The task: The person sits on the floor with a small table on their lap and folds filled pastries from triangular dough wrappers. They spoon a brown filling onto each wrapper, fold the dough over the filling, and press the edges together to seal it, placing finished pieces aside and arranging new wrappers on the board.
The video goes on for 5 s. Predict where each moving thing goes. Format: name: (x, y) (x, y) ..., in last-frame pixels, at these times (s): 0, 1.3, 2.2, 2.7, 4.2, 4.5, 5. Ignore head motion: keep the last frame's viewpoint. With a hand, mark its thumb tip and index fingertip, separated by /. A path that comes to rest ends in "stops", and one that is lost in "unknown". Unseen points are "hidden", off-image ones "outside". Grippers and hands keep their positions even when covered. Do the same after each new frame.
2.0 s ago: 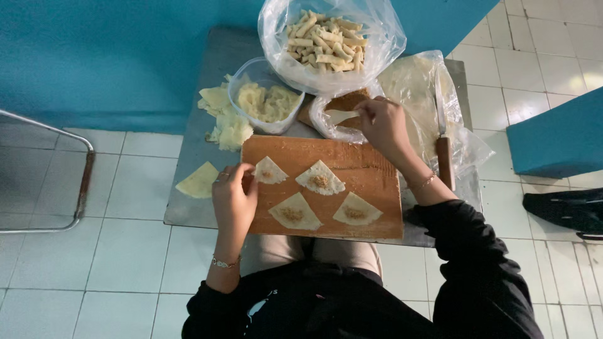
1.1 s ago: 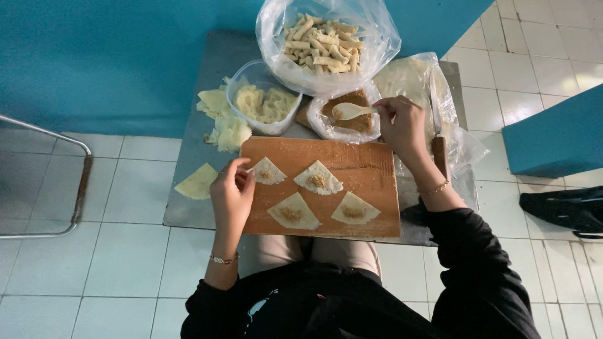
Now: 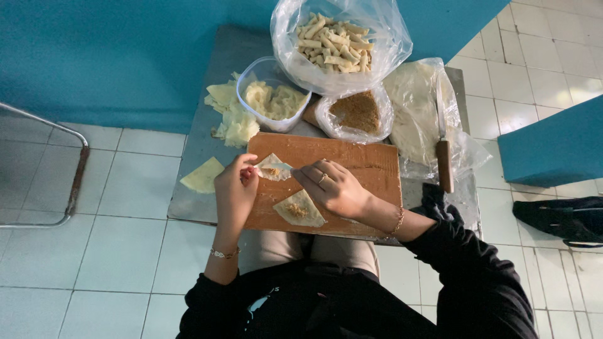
white plastic spoon: (282, 170) hidden (360, 119) stops
left hand: (256, 170)/(254, 157) (278, 174)/(274, 171) (269, 172)/(264, 163) (262, 175)/(256, 166) (259, 168)/(258, 160) (264, 165)/(264, 154) (261, 179)/(271, 157)
right hand: (313, 188)/(296, 167) (321, 120)/(314, 111) (296, 147)/(276, 135) (293, 167)/(276, 154) (288, 179)/(291, 169) (287, 175)/(288, 169) (283, 177)/(282, 150)

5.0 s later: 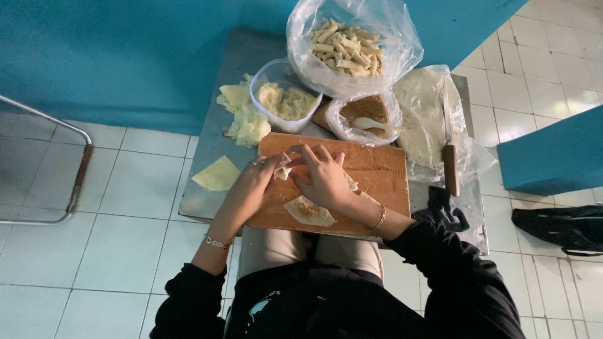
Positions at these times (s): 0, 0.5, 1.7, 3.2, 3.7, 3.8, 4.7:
small filled triangular dough wrapper: (284, 169) (285, 172) (284, 169) (283, 165) (280, 160) (280, 160) (283, 154)
left hand: (271, 178)/(282, 156) (274, 173)/(283, 161) (279, 167)/(279, 162) (277, 167)/(269, 159) (276, 166)/(275, 158) (276, 163)/(273, 158) (274, 155)/(278, 150)
right hand: (293, 177)/(294, 149) (286, 188)/(289, 155) (291, 175)/(290, 169) (285, 175)/(284, 167) (284, 168)/(285, 157) (284, 170)/(284, 162) (284, 161)/(288, 156)

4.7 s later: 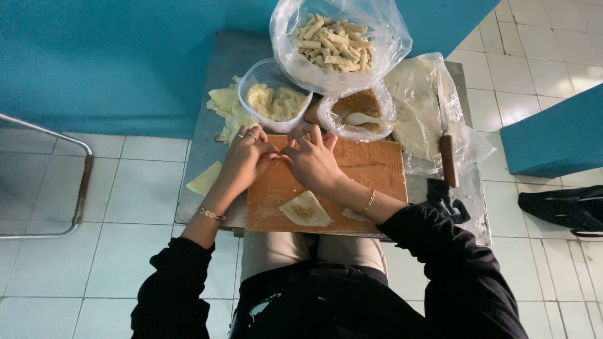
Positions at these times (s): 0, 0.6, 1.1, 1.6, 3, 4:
small filled triangular dough wrapper: (281, 154) (281, 152) (288, 147) (367, 55) hidden hidden
left hand: (273, 156)/(276, 151) (270, 155)/(277, 148) (270, 153)/(280, 145) (279, 173)/(279, 164) (284, 209)/(281, 205) (285, 208)/(281, 203)
right hand: (283, 161)/(286, 156) (288, 161)/(285, 153) (289, 152)/(289, 143) (368, 61)/(358, 40) (264, 82)/(272, 64) (336, 193)/(328, 181)

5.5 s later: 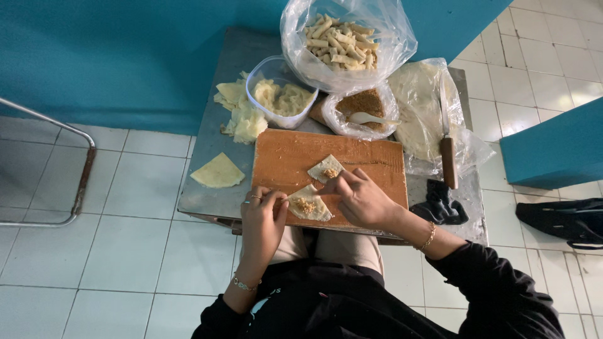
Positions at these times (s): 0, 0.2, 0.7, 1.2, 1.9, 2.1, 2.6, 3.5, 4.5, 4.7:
left hand: (287, 203)/(283, 198) (287, 202)/(284, 197) (286, 203)/(283, 199) (292, 193)/(310, 176) (301, 191)/(312, 175) (299, 192)/(312, 177) (298, 192)/(311, 176) (327, 218)/(331, 203) (336, 222)/(343, 207) (338, 218)/(340, 205)
right hand: (341, 202)/(325, 187) (338, 196)/(325, 182) (361, 176)/(356, 158) (356, 171)/(353, 153) (353, 174)/(334, 153) (352, 175)/(333, 154) (359, 171)/(336, 158) (390, 198)/(386, 185) (380, 210)/(360, 199) (378, 209)/(361, 199)

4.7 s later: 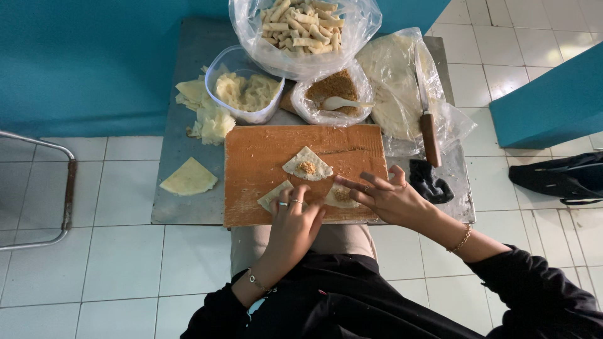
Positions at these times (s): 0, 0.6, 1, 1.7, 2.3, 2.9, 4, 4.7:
filled triangular dough wrapper: (342, 196) (346, 193) (345, 189) (345, 181) (344, 183) (343, 185) (340, 185) (338, 180)
left hand: (323, 213)/(323, 199) (327, 207)/(323, 202) (333, 200)/(331, 186) (343, 202)/(346, 187) (338, 201)/(340, 191) (345, 196)/(340, 194) (331, 205)/(333, 189) (324, 197)/(331, 185)
right hand: (364, 198)/(346, 189) (373, 199)/(372, 187) (360, 199)/(366, 192) (352, 200)/(365, 179) (350, 212)/(352, 184) (353, 203)/(351, 190) (348, 205)/(343, 193) (344, 194)/(344, 185)

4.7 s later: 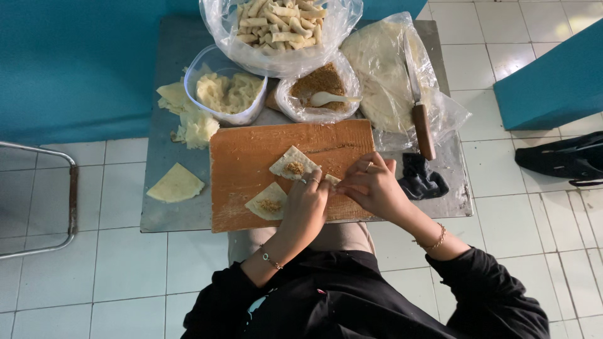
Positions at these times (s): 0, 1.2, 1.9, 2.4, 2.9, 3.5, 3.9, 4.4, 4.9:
filled triangular dough wrapper: (333, 183) (332, 182) (328, 176) (326, 173) (329, 173) (316, 4) hidden hidden hidden
filled triangular dough wrapper: (294, 165) (294, 165) (294, 165) (294, 165) (294, 165) (294, 165) (302, 178) stops
left hand: (321, 199)/(327, 186) (329, 190)/(325, 182) (324, 187)/(322, 174) (321, 190)/(322, 173) (303, 186)/(300, 176) (281, 184)/(269, 182) (282, 183)/(280, 173) (284, 180)/(284, 164) (294, 183)/(300, 165)
right hand: (341, 195)/(341, 185) (344, 192)/(339, 184) (347, 191)/(332, 176) (347, 189)/(329, 173) (339, 175)/(329, 163) (322, 61)/(319, 37) (331, 174)/(335, 166) (317, 186)/(326, 179) (311, 178)/(320, 152)

